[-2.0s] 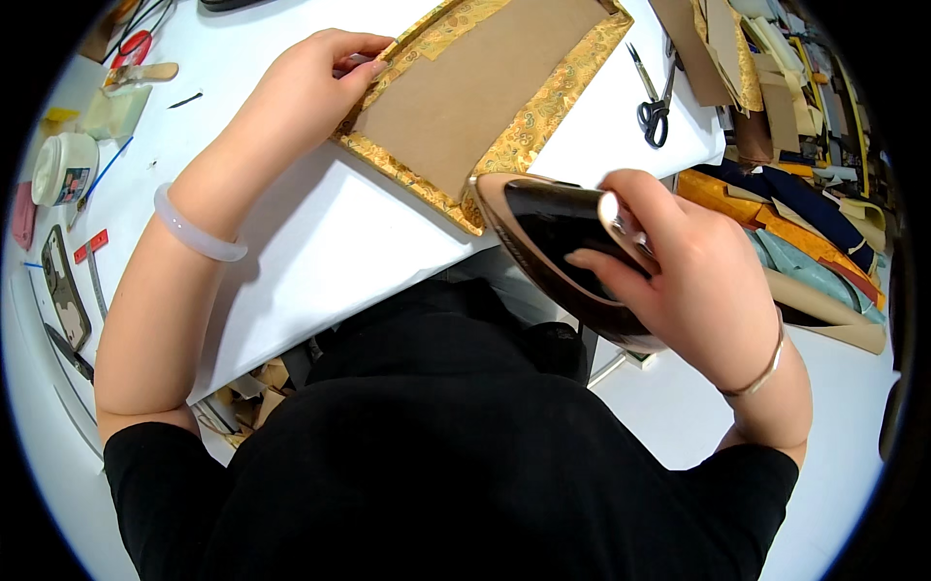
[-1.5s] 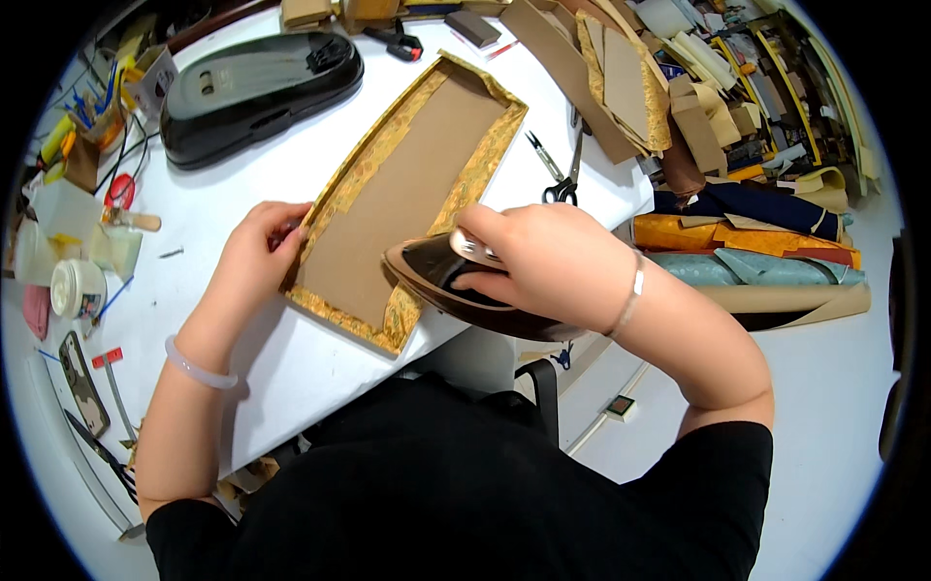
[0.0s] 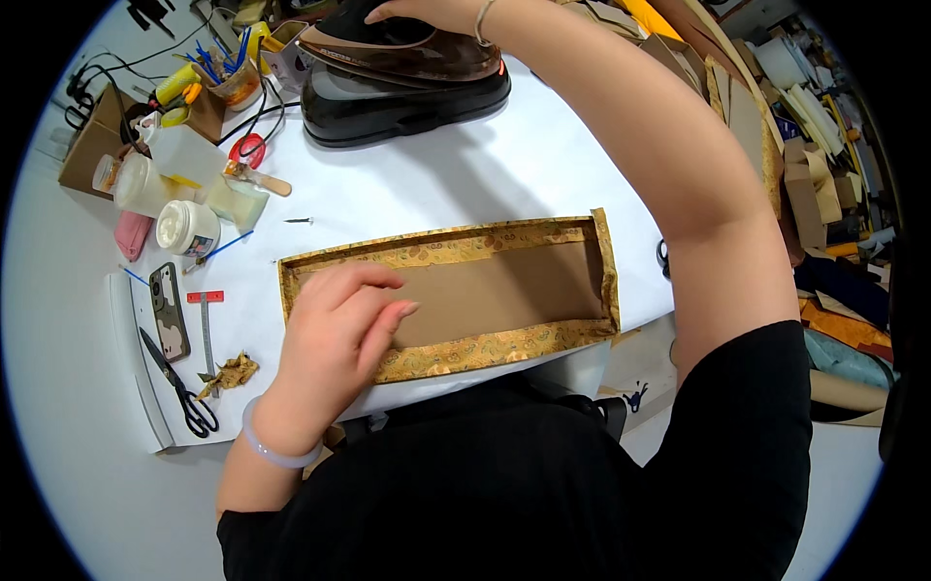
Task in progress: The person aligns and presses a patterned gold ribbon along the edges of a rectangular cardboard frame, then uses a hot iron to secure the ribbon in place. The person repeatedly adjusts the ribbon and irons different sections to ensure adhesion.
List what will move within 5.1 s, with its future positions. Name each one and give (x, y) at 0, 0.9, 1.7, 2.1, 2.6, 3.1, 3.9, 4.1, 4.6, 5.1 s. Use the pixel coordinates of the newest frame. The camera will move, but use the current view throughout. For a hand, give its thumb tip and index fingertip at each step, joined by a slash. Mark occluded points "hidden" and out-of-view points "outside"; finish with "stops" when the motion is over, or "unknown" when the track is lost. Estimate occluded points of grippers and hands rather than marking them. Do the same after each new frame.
cardboard tray edged with gold patterned ribbon: (458, 298) (489, 285) (505, 281) (509, 283) (496, 290) (481, 299) (462, 279) (423, 255) (345, 395) (399, 435)
black and copper cordless iron: (400, 51) hidden hidden hidden hidden hidden (419, 155) (419, 155) hidden hidden
left hand: (403, 309)/(396, 296) (536, 306)/(542, 298) (529, 303)/(543, 294) (528, 306)/(545, 292) (533, 308)/(544, 292) (534, 298)/(538, 281) (419, 216)/(415, 195) (318, 239)/(342, 158) (205, 245)/(221, 272) (338, 447)/(337, 434)
right hand: (372, 17)/outside (617, 349)/(631, 334) (631, 355)/(616, 339) (633, 355)/(628, 342) (622, 359)/(621, 353) (629, 350)/(626, 340) (626, 309)/(633, 299) (628, 227)/(629, 205) (493, 415)/(435, 394) (503, 435)/(464, 385)

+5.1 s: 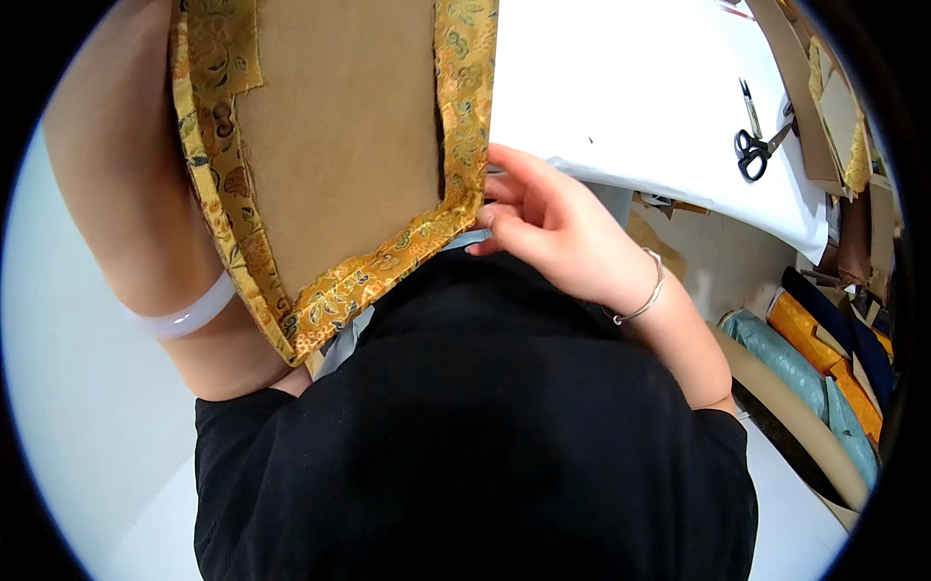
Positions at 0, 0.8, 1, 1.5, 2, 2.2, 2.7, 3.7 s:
cardboard tray edged with gold patterned ribbon: (342, 109) (352, 80) (358, 81) (357, 77) (341, 63) (348, 54) (345, 5) (325, 9)
left hand: (254, 24)/(266, 38) outside outside outside outside outside outside (261, 36)/outside
right hand: (490, 218)/(460, 145) (477, 208)/(479, 187) (473, 209)/(475, 198) (477, 220)/(463, 191) (472, 198)/(458, 173) (505, 128)/(479, 125) (476, 136)/(449, 122) unknown

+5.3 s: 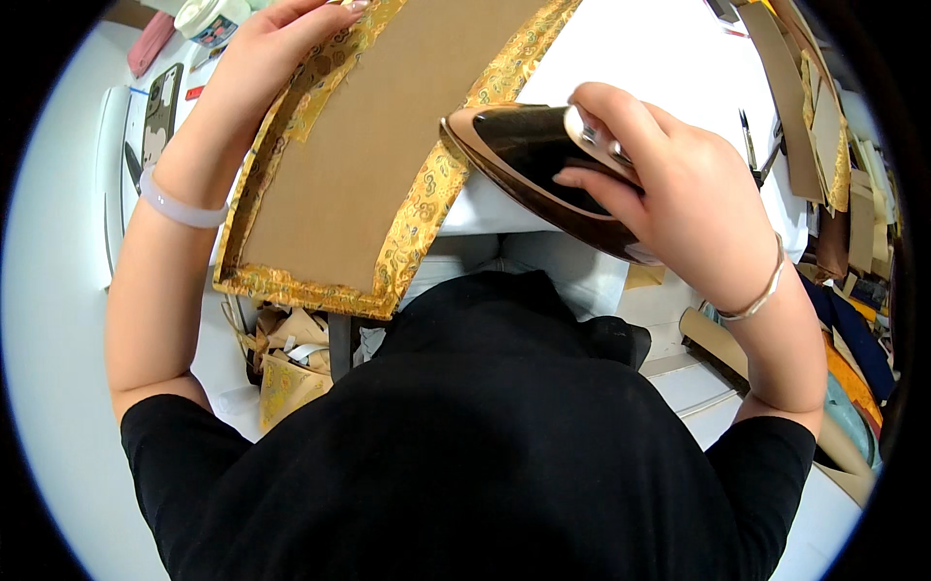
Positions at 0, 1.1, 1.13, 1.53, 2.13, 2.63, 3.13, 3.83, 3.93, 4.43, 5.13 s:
cardboard tray edged with gold patterned ribbon: (381, 123) (369, 77) (370, 78) (385, 76) (410, 84) (393, 124) (387, 129) (372, 126) (373, 127) (374, 132) (449, 24)
black and copper cordless iron: (560, 177) (660, 129) (659, 120) (637, 73) (611, 97) (558, 117) (597, 151) (559, 136) (550, 135) (543, 122) (612, 168)
left hand: (357, 6)/outside (331, 29)/outside (331, 36)/outside (316, 65)/(327, 3) (378, 64)/outside (415, 52)/outside (411, 45)/outside (369, 52)/outside (376, 53)/outside (406, 47)/outside outside
right hand: (589, 181)/(584, 117) (669, 111)/(692, 61) (669, 97)/(691, 51) (629, 38)/(647, 12) (598, 20)/(632, 20) (545, 25)/(572, 28) (599, 42)/(646, 53) (573, 59)/(599, 32) (562, 65)/(593, 30) (544, 72)/(552, 23) (635, 188)/(631, 126)

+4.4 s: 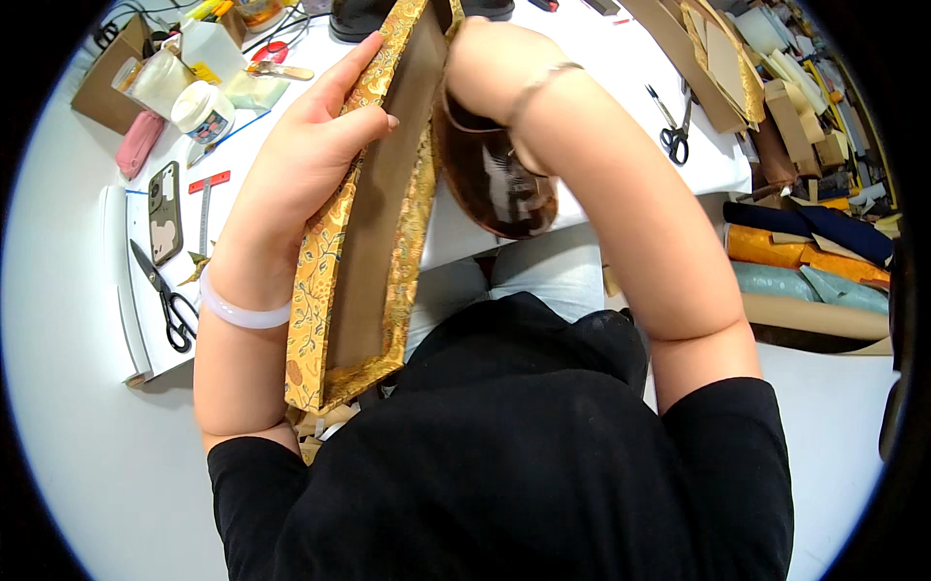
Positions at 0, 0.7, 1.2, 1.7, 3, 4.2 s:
cardboard tray edged with gold patterned ribbon: (378, 182) (407, 94) (385, 88) (386, 86) (373, 100) (377, 106)
black and copper cordless iron: (495, 153) (554, 162) (485, 130) (479, 128) (442, 162) (537, 113)
left hand: (394, 111)/(389, 43) (430, 41)/outside (387, 22)/outside (345, 62)/(363, 26) (254, 123)/(261, 95) (258, 127)/(267, 103)
right hand: (484, 113)/(478, 74) (576, 170)/(556, 125) (511, 136)/(487, 94) (495, 126)/(471, 88) (476, 161)/(436, 114) (540, 88)/(520, 39)

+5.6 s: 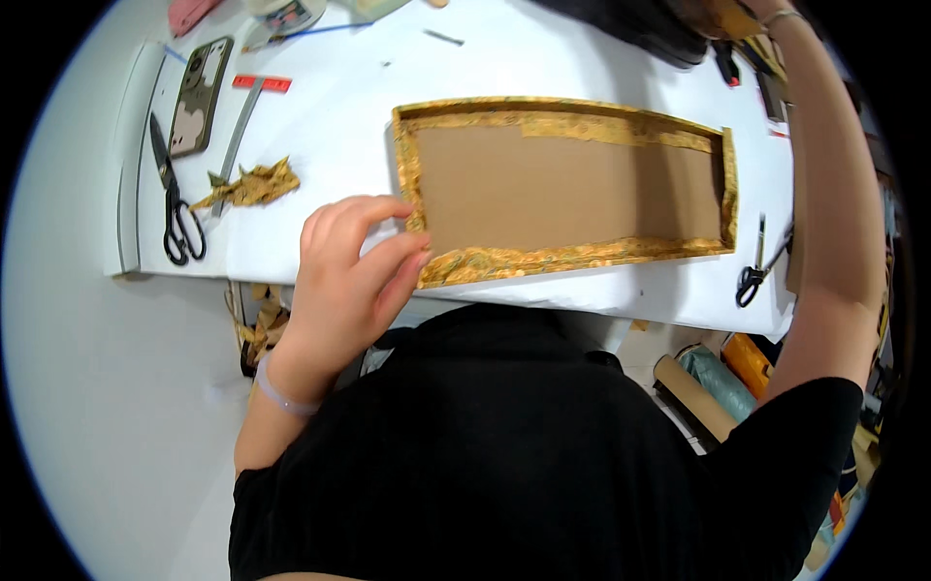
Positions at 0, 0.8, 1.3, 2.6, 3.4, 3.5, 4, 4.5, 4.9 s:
cardboard tray edged with gold patterned ribbon: (570, 189) (577, 191) (554, 189) (555, 188) (560, 194) (560, 196) (567, 192) (556, 192) (549, 190)
black and copper cordless iron: (713, 17) outside outside stops
left hand: (408, 259)/(417, 240) (426, 306)/(418, 276) (428, 306)/(413, 263) (400, 284)/(416, 264) (436, 295)/(439, 277) (437, 292)/(436, 276) (439, 286)/(433, 267) (422, 305)/(411, 288) (423, 305)/(421, 287)

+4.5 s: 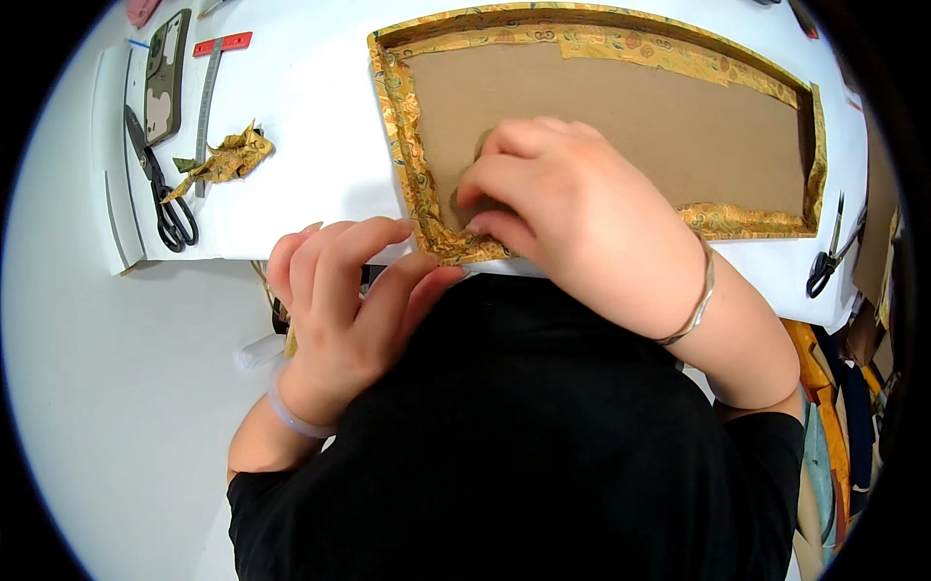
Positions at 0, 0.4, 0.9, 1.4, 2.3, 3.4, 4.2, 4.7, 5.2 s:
cardboard tray edged with gold patterned ribbon: (611, 134) (601, 130) (591, 132) (601, 135) (633, 136) (609, 138) (717, 2) outside (544, 27)
left hand: (439, 277)/(421, 260) (440, 276)/(433, 259) (438, 267)/(438, 253) (450, 268)/(449, 245) (449, 263)/(445, 242) (463, 265)/(452, 243) unknown
right hand: (495, 214)/(485, 201) (493, 231)/(491, 220) (487, 224)/(485, 208) (477, 182)/(475, 163) (520, 169)/(526, 155) (634, 20)/outside unknown

